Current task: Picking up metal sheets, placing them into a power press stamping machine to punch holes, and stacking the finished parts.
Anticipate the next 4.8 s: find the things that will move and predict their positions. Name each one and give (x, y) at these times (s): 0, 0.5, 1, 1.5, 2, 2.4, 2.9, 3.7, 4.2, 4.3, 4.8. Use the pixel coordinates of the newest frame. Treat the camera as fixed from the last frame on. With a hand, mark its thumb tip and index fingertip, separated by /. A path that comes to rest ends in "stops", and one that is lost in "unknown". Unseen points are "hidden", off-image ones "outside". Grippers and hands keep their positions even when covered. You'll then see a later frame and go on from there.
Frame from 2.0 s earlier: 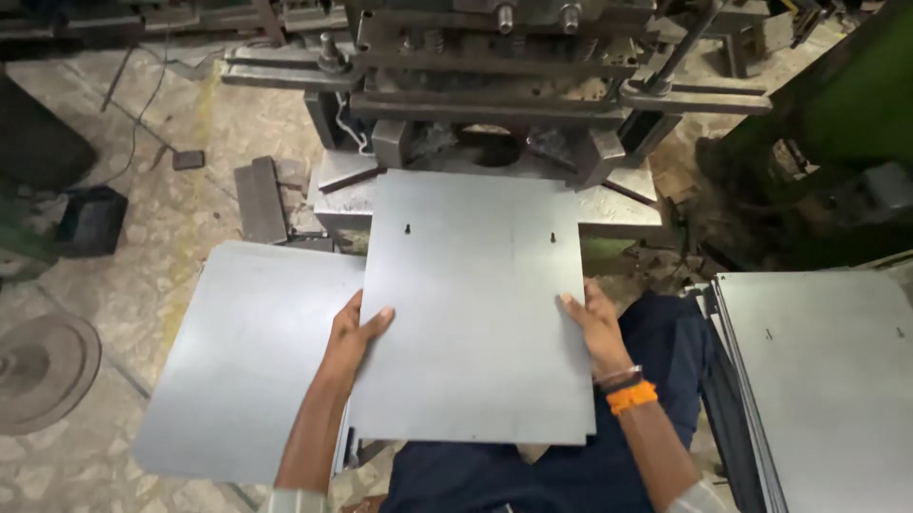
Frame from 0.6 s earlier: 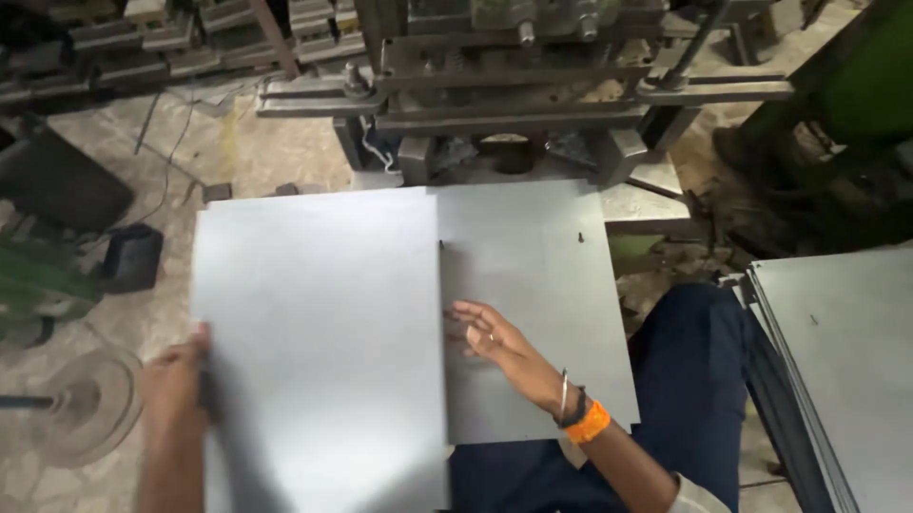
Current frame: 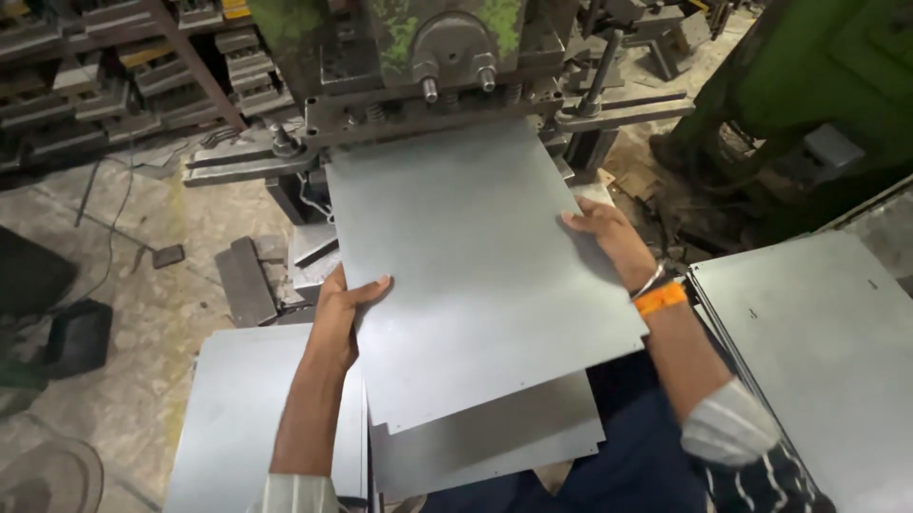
grey metal sheet: (478, 271) (467, 224) (462, 218) (463, 217) (456, 224) (461, 305) (454, 357) stops
grey metal sheet: (257, 420) (257, 420) (257, 420) (257, 420) (257, 420) (257, 420) (257, 420) (257, 420) (222, 478) (219, 477) (210, 472)
left hand: (388, 281)/(373, 260) (373, 230)/(362, 223) (373, 212)/(366, 207) (370, 213)/(363, 210) (367, 213)/(356, 209) (376, 328)/(353, 300) (299, 380)/(265, 358) (165, 427)/(132, 428) (163, 439)/(143, 485) (159, 440)/(140, 490) (141, 435)/(88, 419)
right hand: (565, 220)/(560, 210) (548, 175)/(549, 166) (541, 169)/(544, 159) (536, 166)/(544, 163) (535, 171)/(536, 161) (551, 271)/(557, 237) (509, 329)/(509, 295) (267, 422)/(258, 415) (276, 446)/(269, 435) (276, 446)/(268, 439) (285, 434)/(273, 432)

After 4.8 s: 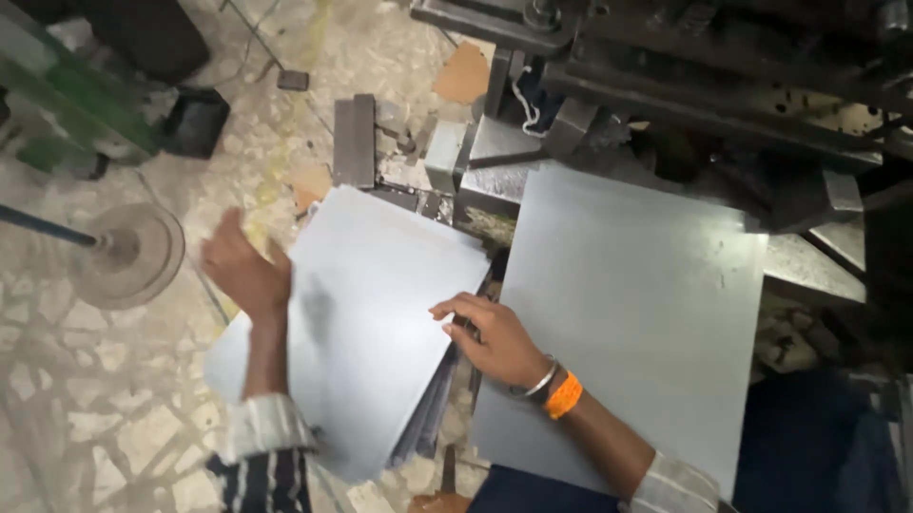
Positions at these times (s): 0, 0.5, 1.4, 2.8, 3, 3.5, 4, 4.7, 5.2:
grey metal sheet: (364, 328) (311, 317) (699, 266) (691, 177) (688, 179) (674, 187) (612, 370) stops
grey metal sheet: hidden (377, 282) (377, 282) (377, 282) (377, 282) (377, 282) (377, 282) (292, 290) (608, 274)
left hand: (275, 246)/(240, 210) (248, 242)/(217, 269) (617, 273)/(593, 227) (584, 119)/(573, 106) (590, 118)/(579, 104) (591, 144)/(572, 128) (450, 264)/(437, 230) (196, 230)/(180, 269) (461, 275)/(444, 218)
right hand: (445, 326)/(432, 317) (453, 332)/(438, 326) (842, 295)/(840, 271) (862, 181)/(858, 167) (849, 174)/(849, 163) (835, 184)/(848, 153) (742, 344)/(778, 312) (430, 313)/(445, 263) (737, 290)/(753, 263)

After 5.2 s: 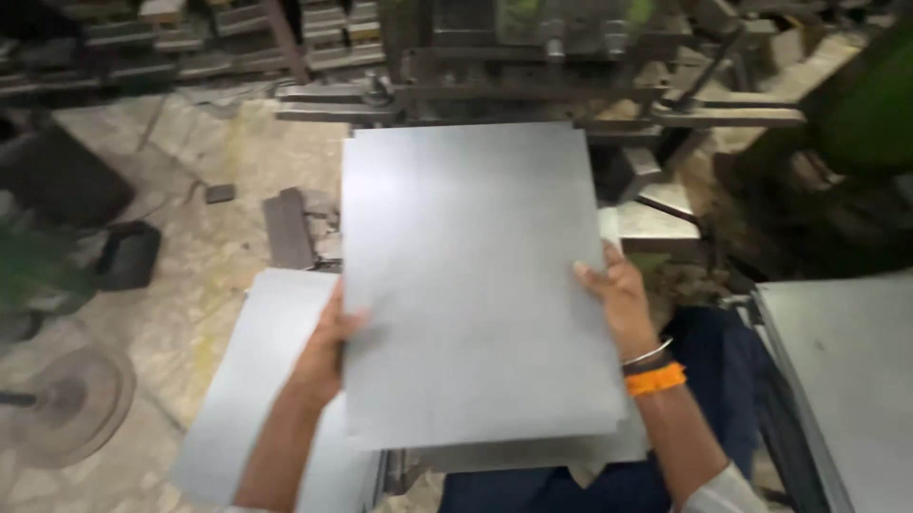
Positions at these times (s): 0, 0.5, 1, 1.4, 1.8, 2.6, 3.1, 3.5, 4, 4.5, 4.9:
grey metal sheet: (478, 282) (545, 197) (541, 198) (545, 199) (543, 201) (538, 352) stops
grey metal sheet: (264, 378) (264, 378) (264, 378) (264, 378) (264, 378) (264, 378) (233, 407) (283, 358) (591, 261) (589, 209) (596, 183)
left hand: (361, 318)/(345, 278) (470, 191)/(452, 177) (468, 184)/(453, 174) (472, 180)/(458, 173) (467, 189)/(453, 173) (333, 335)/(309, 320) (197, 370)/(177, 399) (205, 319)/(206, 333) (476, 275)/(460, 245) (470, 215)/(455, 197) (477, 178)/(465, 168)
right hand: (574, 265)/(584, 242) (623, 166)/(624, 153) (621, 161)/(622, 149) (621, 159)/(625, 155) (624, 160)/(630, 146) (370, 364)/(363, 344) (352, 362)/(365, 350) (397, 342)/(415, 310) (673, 241)/(682, 215) (648, 183)/(646, 173) (643, 148)/(655, 152)

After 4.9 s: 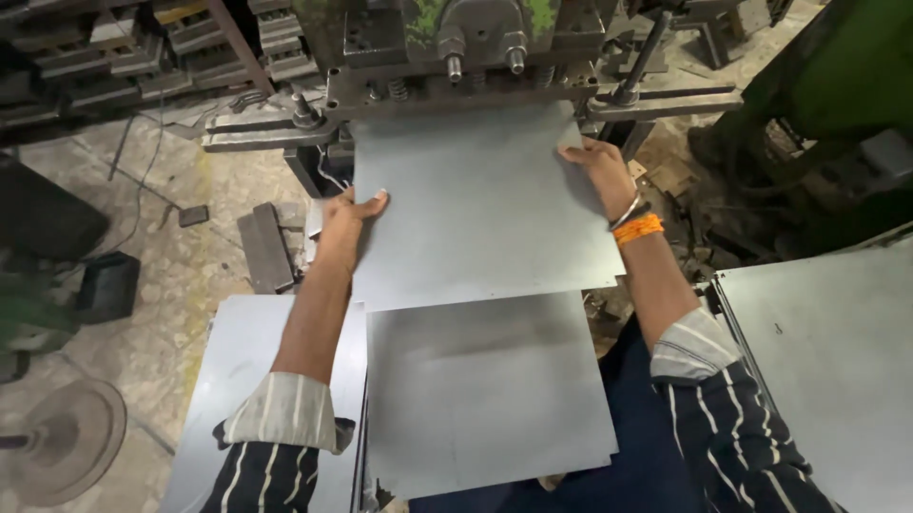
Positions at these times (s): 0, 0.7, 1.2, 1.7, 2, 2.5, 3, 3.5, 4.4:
grey metal sheet: (478, 200) (478, 198) (473, 313) (436, 407) stops
grey metal sheet: (250, 399) (250, 399) (250, 399) (250, 399) (250, 399) (176, 465) (375, 361) (509, 278) (474, 228)
left hand: (384, 192)/(374, 181) (385, 190)/(376, 180) (383, 334)/(374, 319) (298, 394)/(267, 376) (222, 417)/(170, 416) (28, 487)/outside (249, 438)/(243, 393) (414, 313)/(395, 289) (377, 216)/(363, 201)
right hand: (552, 148)/(565, 151) (548, 143)/(558, 148) (564, 282)/(572, 253) (452, 351)/(448, 317) (282, 411)/(292, 398) (278, 434)/(308, 390) (485, 364)/(496, 303) (611, 234)/(609, 219) (572, 184)/(576, 173)

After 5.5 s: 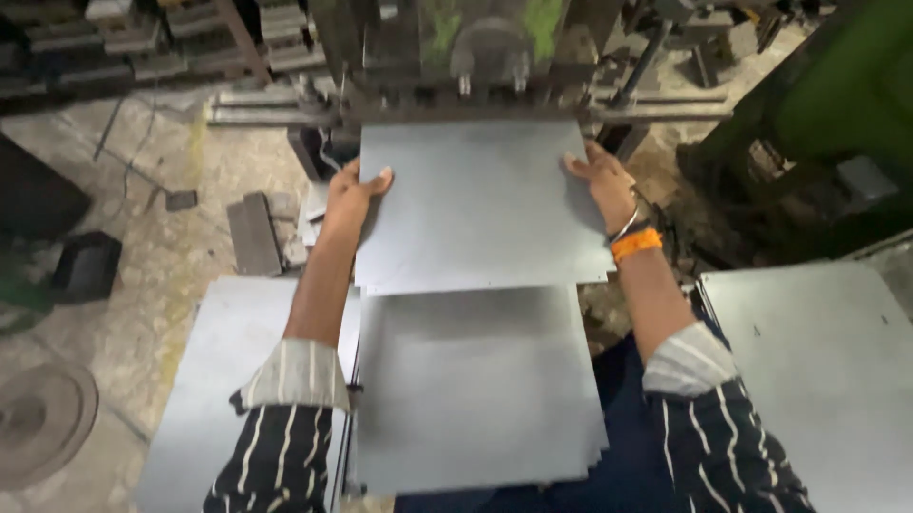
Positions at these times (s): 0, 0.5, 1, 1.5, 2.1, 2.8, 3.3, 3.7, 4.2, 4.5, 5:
grey metal sheet: (478, 197) (448, 377) (477, 374) (477, 374) (477, 374) (477, 374) (477, 374) (477, 374) (477, 374) hidden hidden
grey metal sheet: (235, 385) (235, 385) (235, 385) (162, 448) (306, 363) (470, 208) (473, 194) (474, 195) (471, 226) (458, 368) (507, 413)
left hand: (394, 175)/(382, 160) (362, 379)/(327, 343) (259, 363)/(224, 348) (104, 414)/(86, 451) (237, 396)/(217, 354) (390, 201)/(376, 192) (393, 190)/(376, 178) (391, 186)/(373, 174) (389, 226)/(374, 208) (370, 379)/(358, 352) (260, 354)/(238, 341)
right hand: (563, 154)/(579, 143) (534, 340)/(548, 301) (300, 374)/(310, 365) (272, 415)/(300, 403) (432, 328)/(464, 298) (566, 185)/(570, 175) (553, 171)/(557, 157) (554, 169)/(556, 156) (568, 207)/(570, 212) (555, 349)/(565, 309) (303, 397)/(299, 371)

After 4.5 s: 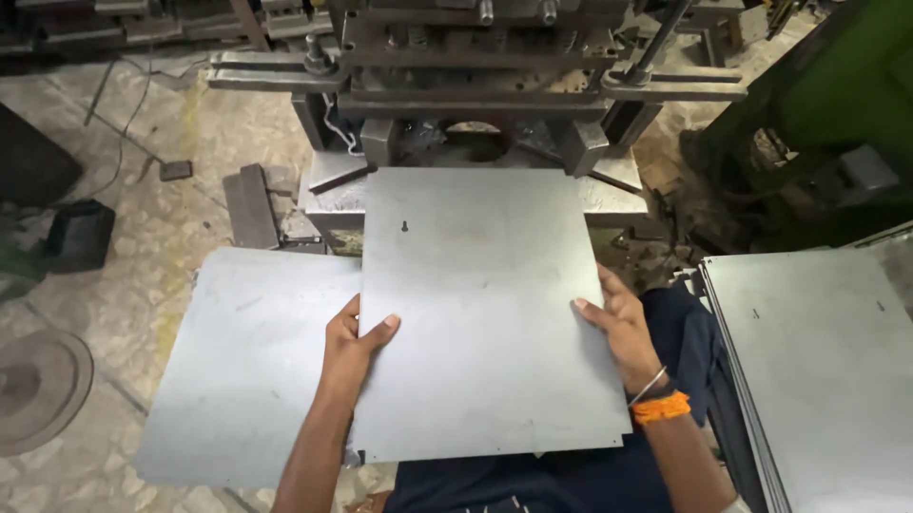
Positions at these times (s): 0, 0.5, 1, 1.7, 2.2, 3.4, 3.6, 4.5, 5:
grey metal sheet: (488, 311) (535, 355) (535, 355) (535, 355) (535, 355) (535, 355) (535, 355) (535, 355) hidden
grey metal sheet: (250, 368) (250, 368) (233, 385) (447, 272) (514, 204) (504, 174) (506, 172) (501, 302) (493, 358)
left hand: (397, 323)/(383, 298) (286, 298)/(264, 284) (150, 365)/(132, 397) (353, 334)/(318, 276) (432, 207)/(407, 179) (415, 148)/(401, 134) (412, 145)/(398, 133) (405, 305)/(378, 274) (333, 321)/(315, 305)
right hand: (579, 301)/(588, 264) (329, 339)/(324, 316) (311, 370)/(337, 358) (553, 258)/(563, 238) (612, 164)/(619, 157) (598, 129)/(600, 123) (596, 129)/(597, 124) (590, 277)/(600, 241) (441, 334)/(439, 303)

